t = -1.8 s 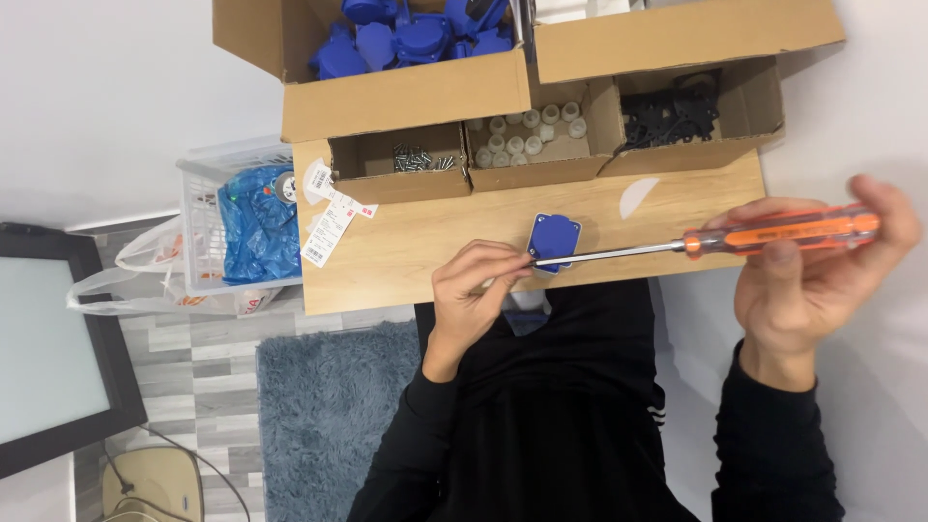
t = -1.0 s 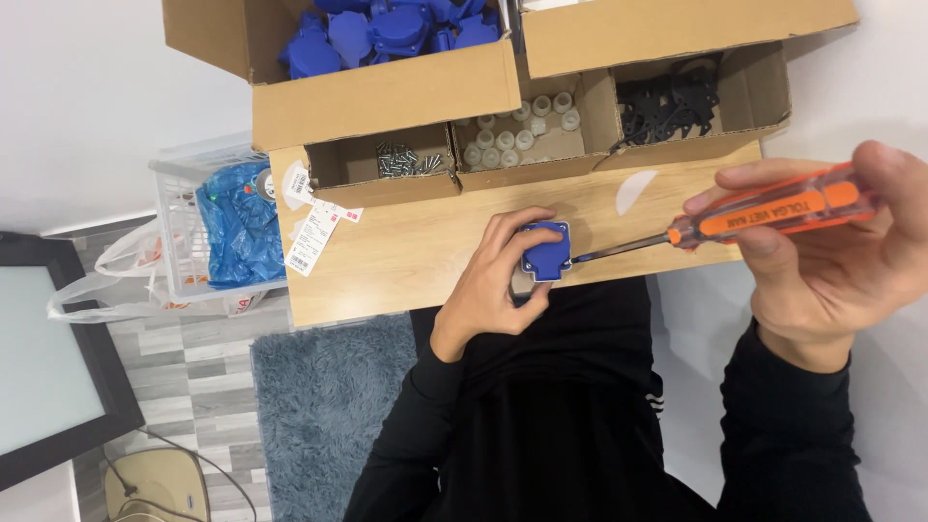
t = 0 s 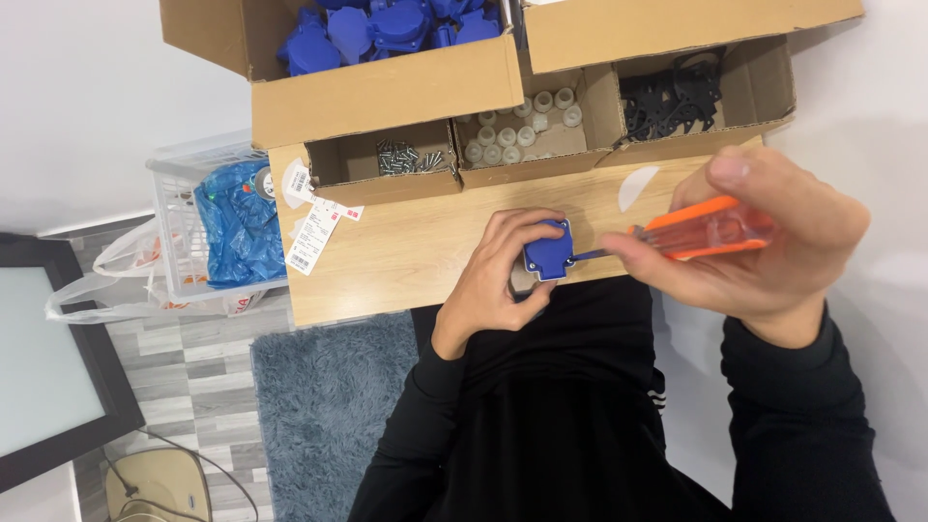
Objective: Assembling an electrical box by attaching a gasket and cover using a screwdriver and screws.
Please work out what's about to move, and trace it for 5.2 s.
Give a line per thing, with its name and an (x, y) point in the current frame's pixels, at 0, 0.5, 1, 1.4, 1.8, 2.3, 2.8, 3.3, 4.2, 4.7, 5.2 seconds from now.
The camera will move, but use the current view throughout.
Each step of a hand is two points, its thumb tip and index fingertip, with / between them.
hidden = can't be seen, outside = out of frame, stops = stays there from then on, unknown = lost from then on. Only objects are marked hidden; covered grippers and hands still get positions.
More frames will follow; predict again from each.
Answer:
orange-handled screwdriver: (652, 239) (650, 241) (654, 239) (653, 236) (643, 235) (640, 236) (636, 244) (640, 250) (640, 244) (635, 245) (628, 247)
right hand: (616, 236)/(716, 154) (693, 274)/(722, 176) (608, 242)/(693, 174) (697, 261)/(711, 155) (633, 239)/(695, 177) (669, 270)/(682, 165) (594, 264)/(664, 200) (669, 280)/(669, 213) (688, 275)/(638, 196) (612, 248)/(659, 194) (640, 275)/(638, 219)

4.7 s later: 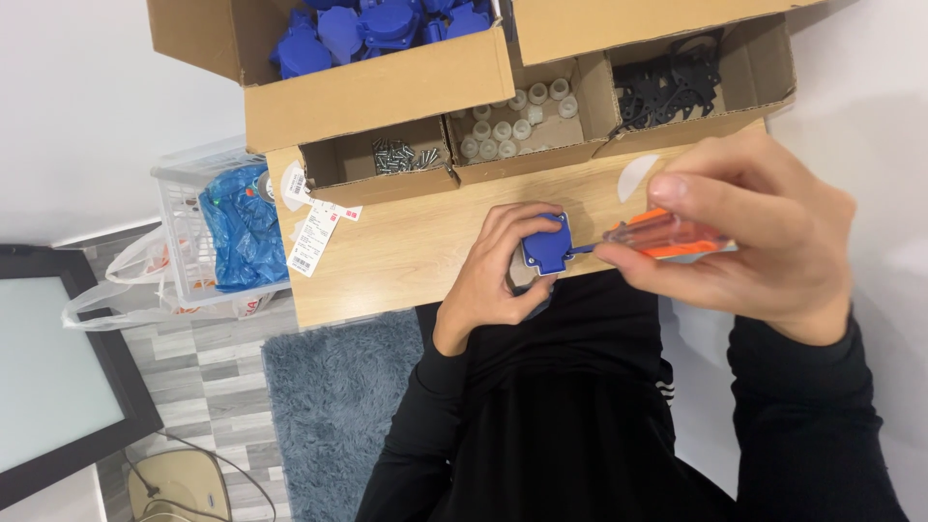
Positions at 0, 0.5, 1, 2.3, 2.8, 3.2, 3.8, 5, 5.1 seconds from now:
orange-handled screwdriver: (629, 239) (621, 243) (620, 244) (630, 242) (667, 260) (740, 190) (633, 204) (621, 212) (621, 212)
left hand: (549, 284)/(558, 228) (550, 284)/(558, 229) (548, 284)/(557, 228) (549, 285)/(559, 228) (549, 284)/(558, 229) (568, 283)/(546, 205) (577, 280)/(546, 211) (579, 296)/(538, 202) (574, 288)/(541, 201)
right hand: (607, 243)/(652, 187) (635, 271)/(631, 213) (613, 260)/(635, 199) (596, 264)/(655, 199) (669, 287)/(682, 238) (804, 185)/(857, 150) (673, 216)/(702, 183) (578, 258)/(579, 196) (576, 269)/(580, 200)

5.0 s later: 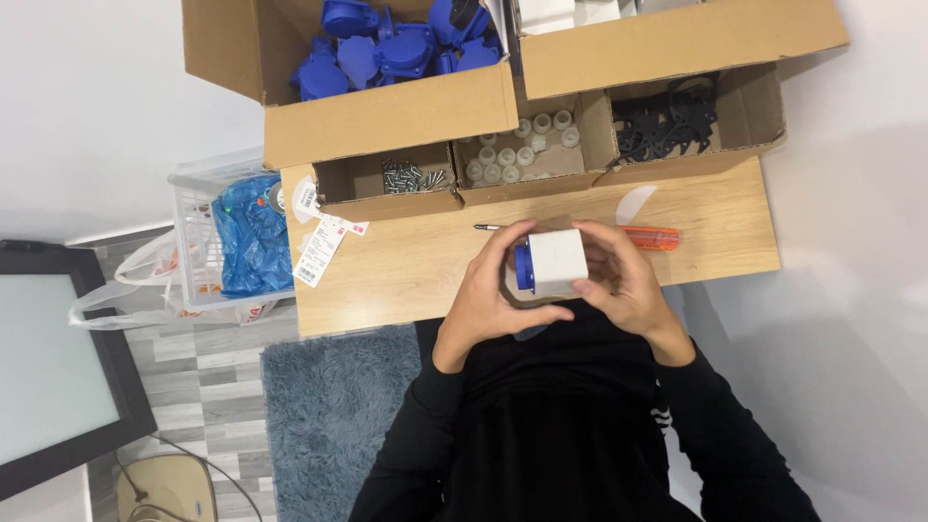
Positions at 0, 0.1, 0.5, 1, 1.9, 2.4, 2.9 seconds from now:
left hand: (573, 316)/(537, 224) (568, 308)/(540, 223) (562, 310)/(547, 240) (562, 309)/(546, 238) (553, 305)/(535, 235) (557, 308)/(544, 242) (567, 329)/(549, 239)
right hand: (575, 279)/(577, 219) (571, 290)/(578, 223) (575, 284)/(570, 228) (571, 287)/(571, 221) (569, 313)/(565, 238) (569, 304)/(568, 252) (579, 309)/(570, 254)

